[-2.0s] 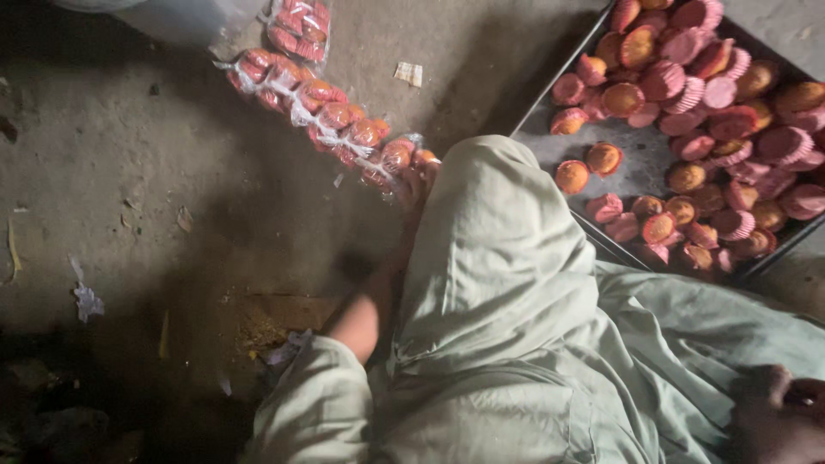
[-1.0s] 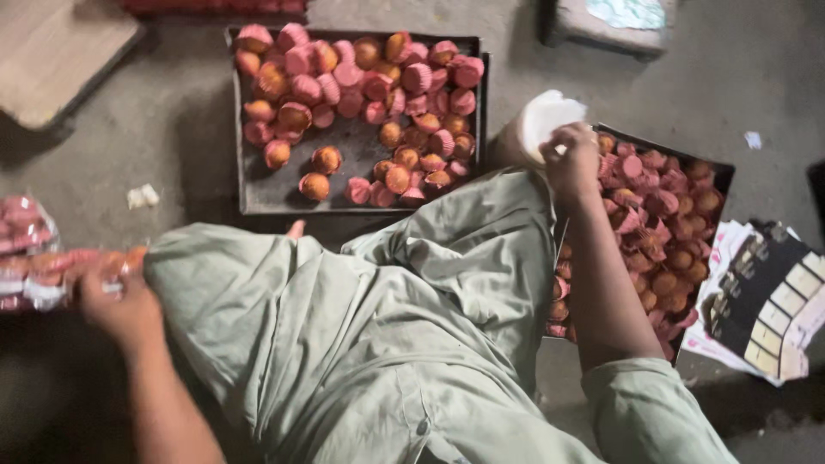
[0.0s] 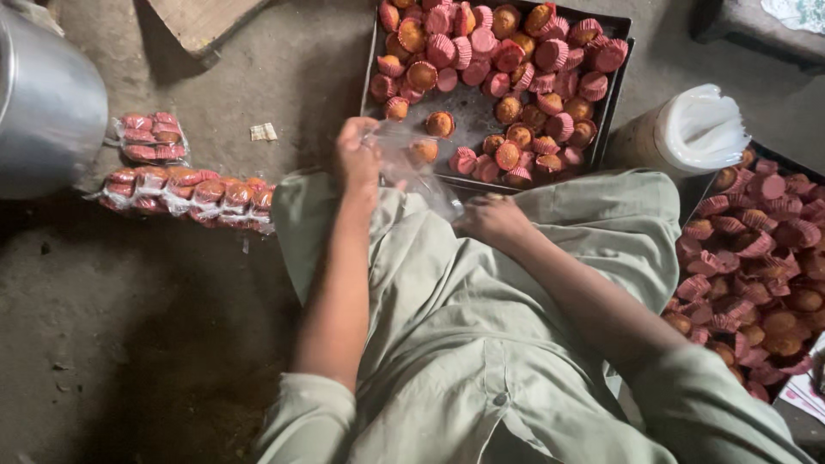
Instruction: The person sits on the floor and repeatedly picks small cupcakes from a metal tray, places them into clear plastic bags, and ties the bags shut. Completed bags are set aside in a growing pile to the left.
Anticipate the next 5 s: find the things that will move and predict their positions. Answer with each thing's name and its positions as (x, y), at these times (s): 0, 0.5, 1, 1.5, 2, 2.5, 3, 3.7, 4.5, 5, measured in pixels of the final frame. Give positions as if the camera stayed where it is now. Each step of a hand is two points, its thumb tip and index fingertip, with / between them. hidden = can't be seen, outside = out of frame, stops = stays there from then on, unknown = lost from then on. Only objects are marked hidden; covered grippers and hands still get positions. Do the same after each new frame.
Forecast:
clear plastic bag: (406, 161) (417, 155) (423, 181) (460, 216) (499, 177) (480, 204) (487, 201) (308, 61) (369, 63) (393, 72)
bunch of cupcakes in pink liners: hidden hidden hidden hidden hidden hidden hidden (415, 85) (472, 115) (461, 114)
left hand: (372, 133)/(370, 122) (395, 116)/(395, 128) (400, 136)/(400, 126) (447, 147)/(451, 144) (448, 146)/(441, 154) (471, 179)/(446, 184) (475, 185)/(486, 180) (383, 97)/(354, 80) (399, 86)/(402, 71) (426, 102)/(431, 97)
right hand: (463, 227)/(473, 219) (452, 210)/(456, 210) (456, 170)/(450, 165) (488, 184)/(485, 164) (562, 155)/(564, 159) (498, 203)/(500, 178) (498, 221)/(494, 171) (427, 118)/(420, 92) (458, 123)/(482, 99) (442, 119)/(467, 98)

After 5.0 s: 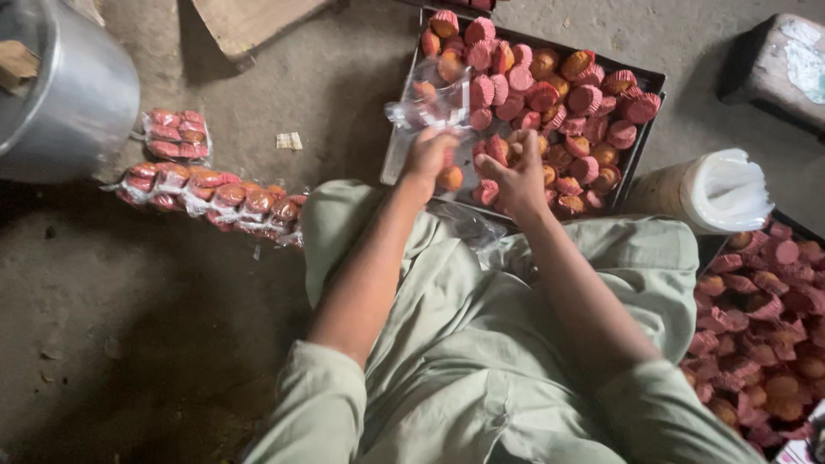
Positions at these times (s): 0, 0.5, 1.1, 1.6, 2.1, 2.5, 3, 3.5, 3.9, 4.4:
clear plastic bag: (432, 101) (507, 129) (477, 177) (553, 189) (520, 201) (462, 110) (459, 105) (455, 106) (456, 107) (491, 140)
bunch of cupcakes in pink liners: (496, 151) (521, 184) (602, 198) (552, 196) (514, 196) (452, 112) (450, 111) (446, 111) (444, 112) (479, 142)
bunch of cupcakes in pink liners: hidden hidden hidden hidden hidden (505, 199) (495, 195) (480, 185) (461, 186) (579, 159)
left hand: (461, 134)/(466, 128) (510, 165)/(517, 162) (472, 166)/(449, 160) (547, 209)/(578, 192) (519, 177)/(544, 167) (432, 111)/(450, 82) (423, 105)/(442, 77) (420, 106)/(437, 71) (419, 109)/(437, 74) (459, 134)/(484, 106)
right hand: (477, 154)/(505, 136) (527, 193)/(544, 171) (575, 206)/(615, 187) (537, 226)/(533, 214) (531, 206)/(524, 199) (525, 198)/(540, 174) (488, 198)/(506, 186) (473, 193)/(488, 175) (455, 200)/(469, 175) (553, 178)/(587, 144)

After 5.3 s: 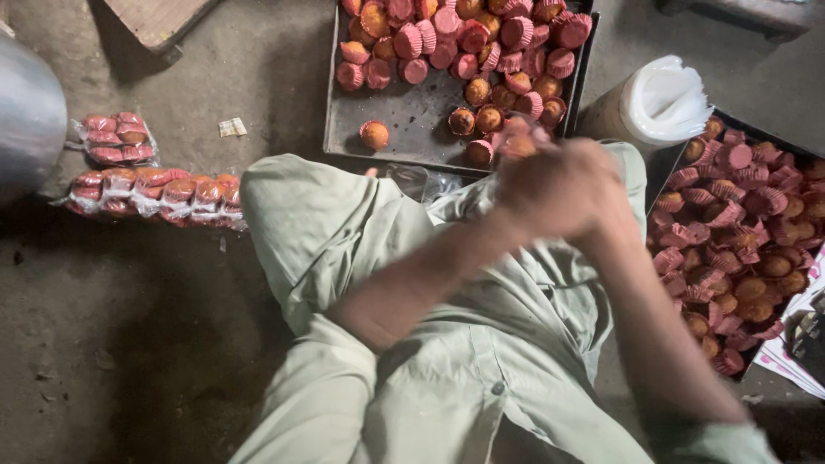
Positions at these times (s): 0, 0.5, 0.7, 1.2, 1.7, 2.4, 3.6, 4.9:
clear plastic bag: (522, 144) (555, 215) (558, 218) (559, 214) (578, 225) (485, 249) (577, 210) (127, 146)
bunch of cupcakes in pink liners: (495, 169) (542, 210) (547, 212) (546, 213) (559, 227) (483, 237) (570, 195) hidden
bunch of cupcakes in pink liners: (521, 144) (569, 230) (572, 230) (575, 224) hidden hidden hidden hidden
left hand: (594, 178)/(615, 176) (648, 258)/(671, 244) (642, 262)/(683, 251) (622, 254)/(636, 266) (570, 220)/(574, 209) (465, 265)/(472, 268) (570, 258)/(611, 226) (148, 151)/(109, 131)
right hand: (547, 195)/(552, 168) (605, 236)/(611, 221) (625, 239)/(648, 233) (594, 291)/(595, 257) (594, 267)/(602, 250) (524, 272)/(520, 252) (586, 272)/(579, 233) (515, 187)/(524, 188)

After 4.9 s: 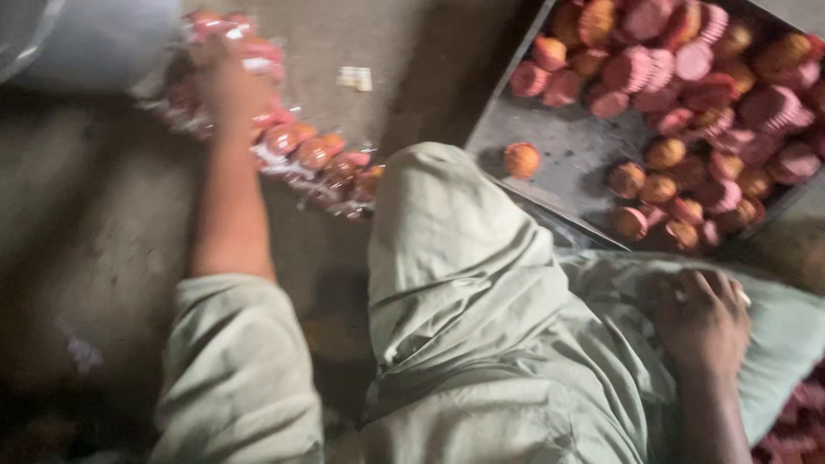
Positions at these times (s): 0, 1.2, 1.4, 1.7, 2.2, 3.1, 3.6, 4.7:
clear plastic bag: (239, 58) (258, 68) stops
clear plastic bag: (567, 235) (616, 232) (592, 197) (584, 203) (623, 233) (544, 59) (608, 80) (603, 136)
left hand: (258, 67)/(222, 29) (570, 185)/(558, 194) (574, 176)/(552, 191) (595, 207)/(586, 207) (620, 214)/(613, 215) (548, 85)/(530, 44) (610, 121)/(597, 72) (583, 161)/(588, 133)
right hand: (664, 284)/(674, 289) (723, 236)/(714, 244) (698, 254)/(699, 252) (642, 271)/(659, 280) (650, 254)/(664, 250) (597, 62)/outside (653, 158)/(691, 127) (559, 217)/(569, 210)

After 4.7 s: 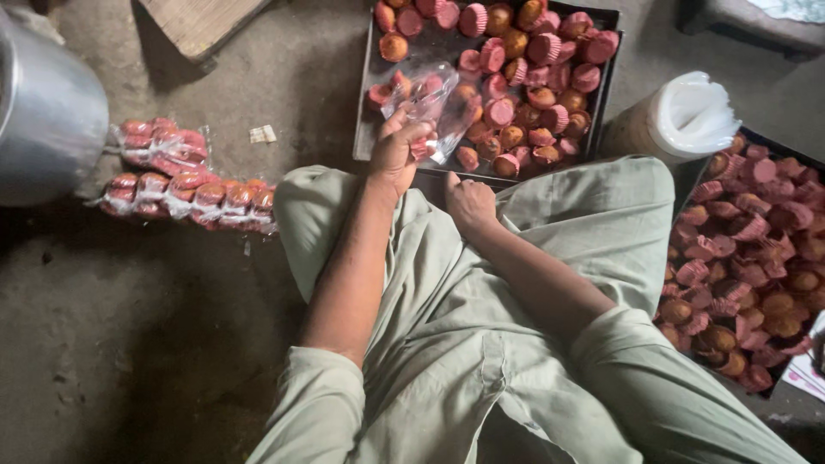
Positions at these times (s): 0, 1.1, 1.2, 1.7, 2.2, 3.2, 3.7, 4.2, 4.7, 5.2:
clear plastic bag: (432, 103) (468, 108) (461, 110) (488, 153) (531, 195) (459, 94) (390, 42) (391, 53) (400, 56) (408, 59)
bunch of cupcakes in pink liners: (420, 144) (479, 136) (494, 139) (506, 165) (489, 144) (457, 105) (388, 43) (386, 56) (395, 61) (404, 62)
left hand: (428, 125)/(425, 107) (460, 124)/(470, 125) (457, 125)/(471, 126) (473, 168)/(490, 153) (531, 161)/(560, 147) (435, 85)/(450, 67) (360, 51)/(369, 14) (362, 59)/(369, 23) (371, 61)/(378, 26) (382, 60)/(389, 28)
right hand: (451, 186)/(456, 178) (474, 154)/(495, 126) (467, 157)/(502, 127) (507, 186)/(510, 155) (510, 184)/(495, 163) (514, 110)/(508, 106) (469, 150)/(478, 144) (485, 136)/(484, 120) (468, 95)/(480, 79) (471, 134)/(483, 100)

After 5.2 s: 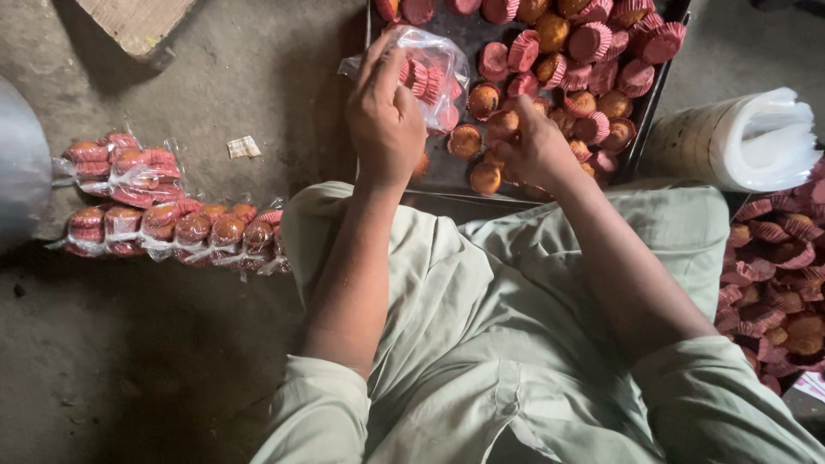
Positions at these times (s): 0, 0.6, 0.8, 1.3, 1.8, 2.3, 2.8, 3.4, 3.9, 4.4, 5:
clear plastic bag: (425, 77) (445, 84) (450, 85) (434, 86) (441, 87) (448, 102) (545, 173) (633, 200) (632, 245) (668, 293) (533, 304)
bunch of cupcakes in pink liners: (420, 81) (439, 87) (444, 86) (427, 90) (435, 93) (444, 104) hidden hidden (616, 236) (575, 258) (525, 285)
bunch of cupcakes in pink liners: hidden hidden (504, 141) (492, 150) (488, 161) (477, 155) (565, 182) (614, 232) (641, 260) (595, 278) (538, 300)
left hand: (391, 77)/(401, 38) (410, 87)/(422, 51) (413, 86)/(425, 51) (397, 83)/(410, 44) (407, 86)/(419, 49) (413, 103)/(431, 66) (523, 170)/(566, 144) (672, 237)/(699, 226) (705, 339)/(718, 334) (669, 306)/(690, 296) (518, 314)/(506, 321)
right hand: (494, 146)/(511, 105) (503, 130)/(523, 107) (494, 151)/(513, 126) (489, 153)/(501, 131) (479, 166)/(497, 140) (466, 170)/(481, 134) (556, 217)/(559, 194) (631, 241)/(631, 231) (634, 307)/(654, 273) (672, 335)/(681, 328) (577, 335)/(567, 322)

